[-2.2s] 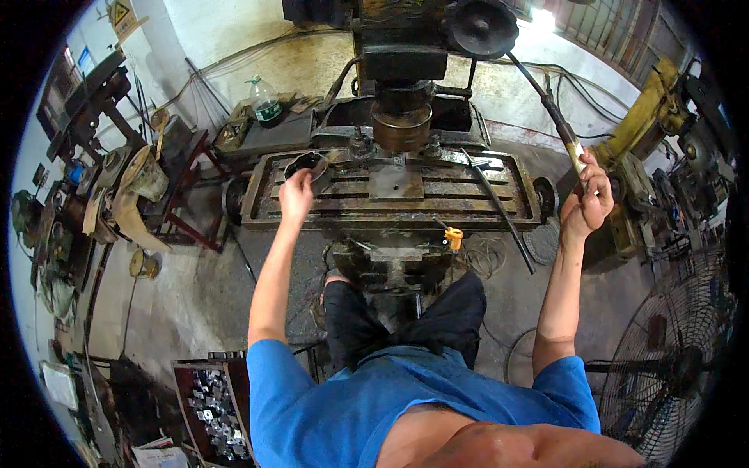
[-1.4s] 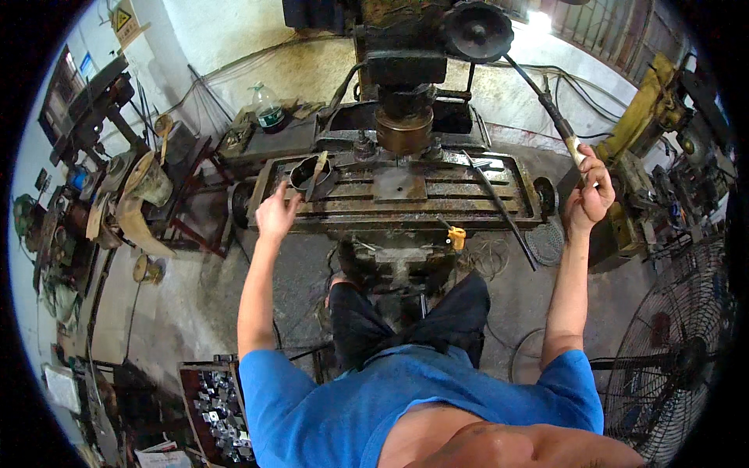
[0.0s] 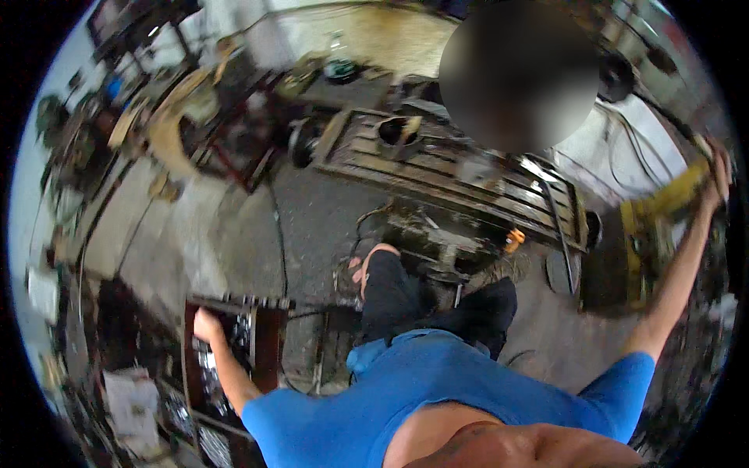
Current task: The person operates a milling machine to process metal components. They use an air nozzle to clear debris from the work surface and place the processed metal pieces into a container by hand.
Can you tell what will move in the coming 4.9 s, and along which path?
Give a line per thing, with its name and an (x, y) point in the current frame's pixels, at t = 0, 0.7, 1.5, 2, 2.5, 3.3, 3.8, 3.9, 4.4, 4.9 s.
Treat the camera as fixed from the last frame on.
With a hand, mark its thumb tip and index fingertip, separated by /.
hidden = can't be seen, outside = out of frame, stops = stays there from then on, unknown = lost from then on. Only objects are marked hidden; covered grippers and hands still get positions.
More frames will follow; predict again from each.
yellow air blow gun: (514, 240) (508, 239) (514, 202) (526, 183) (499, 247) (515, 240) (521, 237) stops
long feed lever with pale grip: (676, 124) (687, 118) (687, 118) (687, 118) (687, 118) (687, 118) (687, 118) (687, 118) (661, 154) (652, 160)
small square metal block: hidden (200, 247) (268, 225) (274, 224) (441, 197) (473, 170) (480, 155) stops
left hand: (204, 310)/(206, 312) (187, 249)/(196, 241) (256, 215)/(261, 212) (260, 222)/(265, 219) (439, 193)/(434, 196) (471, 170)/(475, 163) (477, 158)/(470, 149) (474, 156)/(466, 148) (479, 159)/(465, 154) (481, 159)/(464, 155)
right hand: (714, 156)/(712, 139) (507, 255)/(504, 250) (519, 232)/(524, 229) (528, 205)/(532, 205) (517, 274)/(519, 267) (518, 253)/(519, 248) (626, 220)/(631, 198) (686, 167)/(697, 149) (685, 218)/(683, 212) (666, 227)/(666, 225)

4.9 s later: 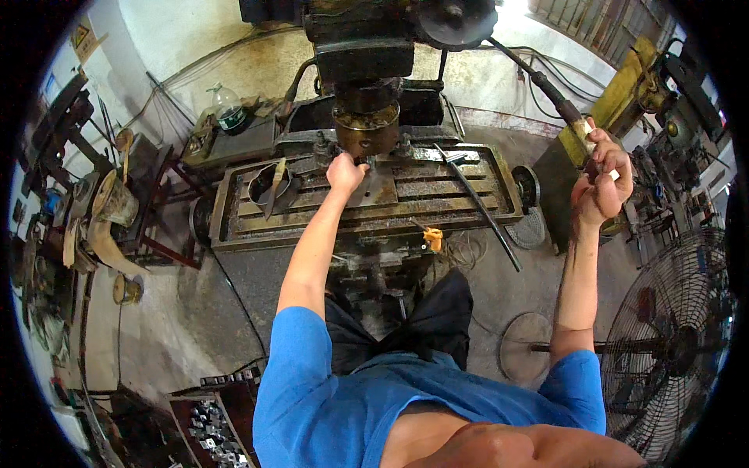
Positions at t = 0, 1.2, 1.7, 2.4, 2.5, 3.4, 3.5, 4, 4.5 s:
small wooden-handled brush: (275, 186) (339, 165) (353, 166) (354, 181) (355, 182) (363, 169) (365, 169) (357, 166) (275, 172)
long feed lever with pale grip: (552, 95) (554, 96) (547, 102) (537, 113) (537, 112) (554, 95) (561, 93) (582, 35) (585, 19)
left hand: (370, 167)/(351, 171) (335, 169)/(334, 165) (342, 170)/(342, 166) (338, 190)/(340, 186) (338, 190)/(339, 186) (352, 182)/(352, 173) (352, 181)/(354, 173) (346, 176)/(346, 169) (270, 188)/(269, 179)
right hand: (604, 174)/(604, 170) (599, 172)/(602, 168) (589, 183)/(590, 179) (571, 191)/(571, 192) (572, 191)/(570, 193) (601, 165)/(602, 166) (609, 156)/(610, 157) (645, 51)/(639, 45) (500, 236)/(494, 219)

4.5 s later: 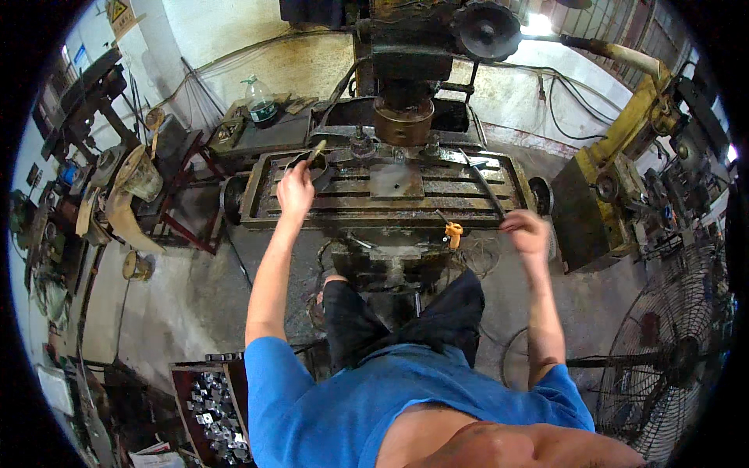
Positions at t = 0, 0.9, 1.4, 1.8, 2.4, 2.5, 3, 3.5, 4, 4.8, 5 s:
small wooden-handled brush: (312, 157) (303, 175) (303, 175) (303, 175) (296, 172) (293, 179) (282, 177) (300, 166) stops
yellow air blow gun: (453, 234) (482, 217) (423, 178) (430, 206) (474, 258) (473, 257) (468, 255) (468, 257) (463, 255) (439, 188) (449, 197)
left hand: (306, 172)/(304, 163) (270, 207)/(264, 202) (205, 252)/(200, 247) (226, 266)/(217, 256) (288, 187)/(287, 181) (280, 195)/(279, 190) (265, 188)/(269, 188) (283, 176)/(285, 173) (288, 177)/(287, 172) (180, 292)/(175, 288) (181, 380)/(176, 380)
right hand: (515, 231)/(510, 216) (472, 236)/(474, 207) (437, 191)/(443, 188) (447, 223)/(455, 218) (482, 283)/(490, 276) (479, 281)/(487, 275) (476, 278)/(484, 272) (474, 281)/(484, 274) (471, 280)/(478, 272) (449, 204)/(458, 202) (465, 212)/(473, 208)

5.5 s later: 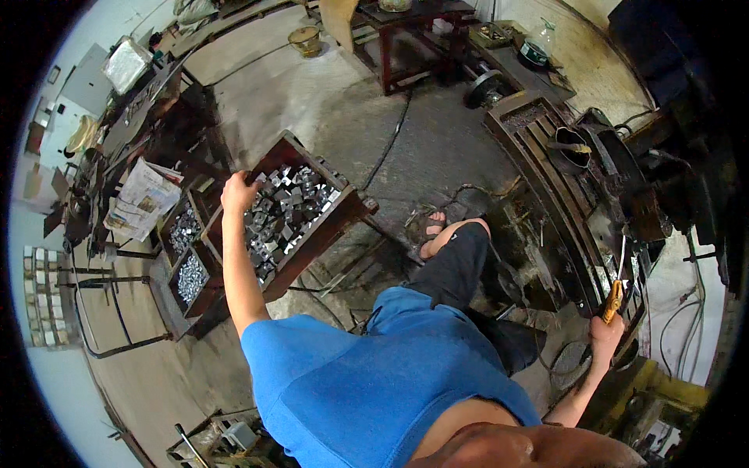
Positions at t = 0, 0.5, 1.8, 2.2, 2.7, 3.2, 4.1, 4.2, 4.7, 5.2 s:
yellow air blow gun: (613, 300) (597, 293) (558, 287) (627, 321) (637, 320) (599, 278) (582, 302) (576, 301) (584, 308) (584, 308)
small square metal block: hidden hidden (528, 195) (611, 226) (603, 223) (599, 223) (609, 224) (611, 221) (609, 215) (607, 213)
left hand: (258, 183)/(247, 173) (274, 184)/(263, 186) (528, 206)/(534, 194) (597, 228)/(603, 226) (597, 219)/(606, 219) (596, 223)/(603, 219) (605, 227)/(609, 220) (607, 226)/(609, 216) (605, 222)/(607, 210) (605, 218)/(598, 205)
right hand: (601, 318)/(605, 318) (586, 315)/(592, 314) (555, 320)/(561, 317) (610, 339)/(611, 338) (620, 331)/(624, 320) (595, 300)/(593, 300) (576, 310)/(578, 307) (572, 312)/(574, 310) unknown

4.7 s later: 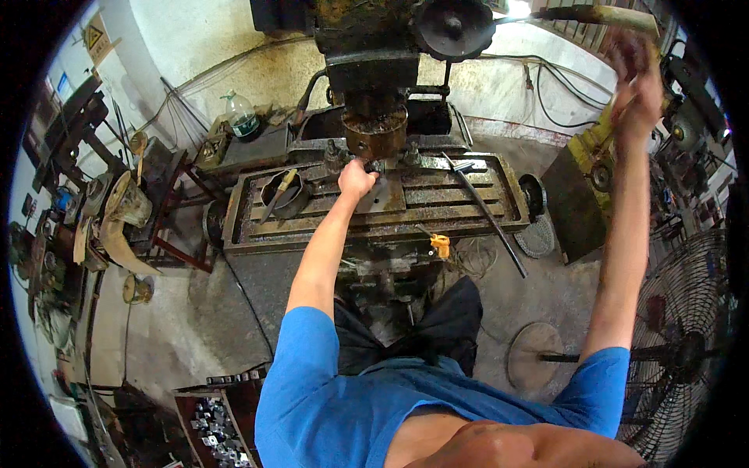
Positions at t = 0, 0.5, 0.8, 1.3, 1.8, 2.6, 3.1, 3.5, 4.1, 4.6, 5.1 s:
long feed lever with pale grip: (573, 14) (555, 82) (553, 83) (547, 103) (541, 105) (541, 111) (536, 109) (544, 105) (572, 71) (576, 38) (576, 38)
small square metal block: (372, 167) (370, 168) (372, 167) (369, 169) (333, 203) hidden hidden hidden hidden hidden hidden
small square metal block: hidden hidden hidden hidden hidden hidden hidden (152, 375) (239, 253) (240, 272) (262, 288)
left hand: (376, 177)/(368, 167) (373, 174)/(358, 176) (377, 174)/(361, 173) (374, 178)/(360, 176) (338, 212)/(335, 195) (196, 422)/(197, 433) (195, 421)/(191, 429) (152, 383)/(153, 371) (232, 256)/(238, 248) (227, 271)/(232, 263) (252, 284)/(257, 278)
right hand: (642, 71)/(638, 37) (621, 151)/(620, 139) (619, 150)/(617, 145) (594, 179)/(597, 172) (591, 176)/(588, 155) (591, 168)/(583, 154) (581, 176)/(579, 174) (592, 177)/(592, 174) (645, 101)/(630, 94) (475, 249)/(473, 239) (436, 265)/(436, 255)

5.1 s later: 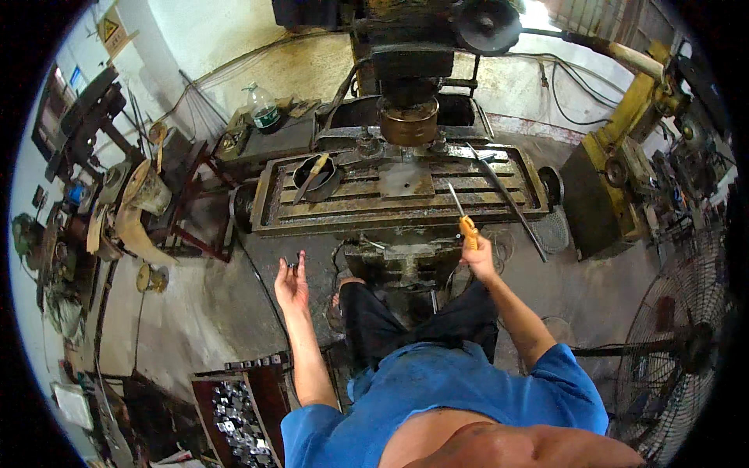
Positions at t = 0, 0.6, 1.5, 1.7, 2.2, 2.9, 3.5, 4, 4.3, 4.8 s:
small wooden-handled brush: (311, 177) (311, 177) (311, 177) (311, 177) (311, 177) (311, 177) (311, 177) (311, 177) (311, 171) (397, 160)
yellow air blow gun: (468, 230) (432, 179) (494, 197) (472, 211) (466, 229) stops
long feed lever with pale grip: (594, 44) (594, 44) (594, 44) (594, 44) (594, 44) (597, 63) (567, 95) stops
small square metal block: (291, 267) (274, 278) (401, 170) (396, 174) (408, 162) (404, 156) (398, 158) hidden hidden hidden
left hand: (282, 263)/(286, 257) (266, 272)/(271, 273) (405, 179)/(394, 172) (398, 184)/(391, 174) (408, 169)/(405, 162) (408, 162)/(396, 157) (403, 163)/(388, 161) (306, 197)/(295, 177) (297, 187)/(296, 181) (384, 161)/(382, 159)
right hand: (463, 250)/(463, 240) (443, 196)/(449, 196) (498, 221)/(495, 216) (476, 226)/(470, 222) (499, 249)/(496, 239) (677, 122)/(657, 75) (616, 166)/(610, 143) stops

